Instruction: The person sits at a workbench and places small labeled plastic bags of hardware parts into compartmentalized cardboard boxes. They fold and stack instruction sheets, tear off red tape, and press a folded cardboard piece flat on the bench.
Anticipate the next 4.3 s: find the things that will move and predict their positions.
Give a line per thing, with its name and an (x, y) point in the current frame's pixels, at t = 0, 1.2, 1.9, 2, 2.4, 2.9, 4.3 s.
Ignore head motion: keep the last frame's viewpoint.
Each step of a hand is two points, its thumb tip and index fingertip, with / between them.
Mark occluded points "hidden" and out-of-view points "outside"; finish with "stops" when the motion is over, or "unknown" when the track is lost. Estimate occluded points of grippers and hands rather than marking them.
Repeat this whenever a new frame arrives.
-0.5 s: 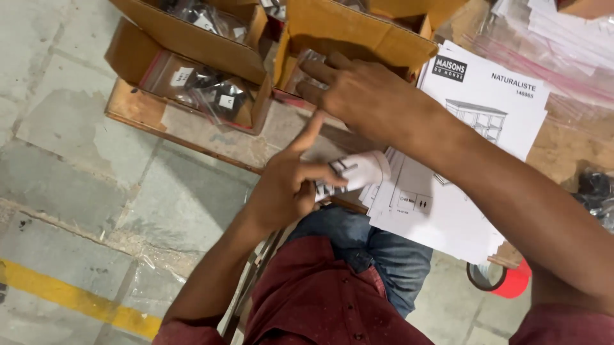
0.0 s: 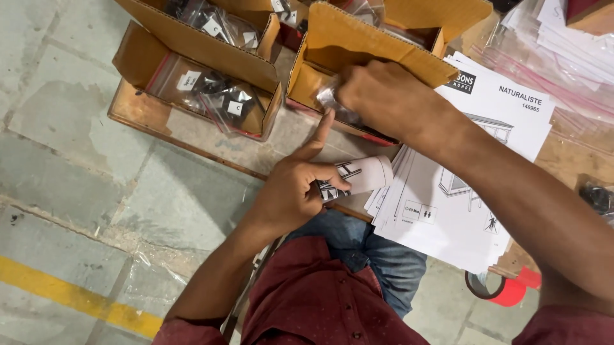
folded instruction sheet: (355, 177) (355, 175) (362, 180) (365, 183) (353, 135) (339, 106) (367, 141)
small cardboard box with red tape: (363, 81) (361, 83) (364, 84) (364, 84) (364, 84) (372, 90) (370, 119)
labeled plastic bag of hardware: (334, 99) (360, 105) stops
left hand: (319, 189)/(342, 187) (315, 186)/(341, 186) (315, 188)/(343, 182) (319, 186)/(334, 179) (311, 146)/(324, 121) (328, 143)/(317, 100) (331, 148)/(330, 146)
right hand: (361, 99)/(351, 95) (389, 122)/(393, 122) (396, 121)/(368, 105) (395, 151)/(371, 112) (397, 156)/(393, 125) (378, 117)/(369, 110) (391, 181)/(415, 120)

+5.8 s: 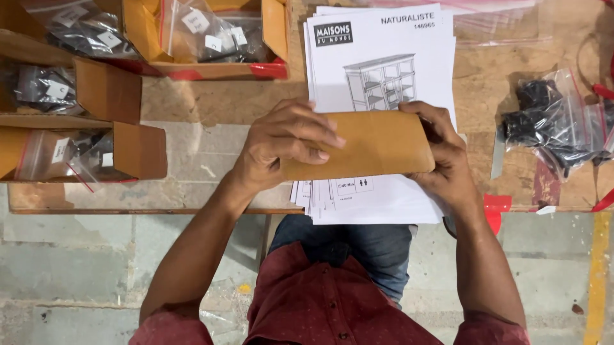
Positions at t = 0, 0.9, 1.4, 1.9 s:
left hand: (319, 161)/(322, 165) (337, 172)/(357, 174) (343, 187)/(351, 175) (318, 182)/(339, 165)
right hand: (391, 174)/(392, 145) (392, 142)/(384, 135) (386, 192)/(373, 172) (384, 184)/(369, 158)

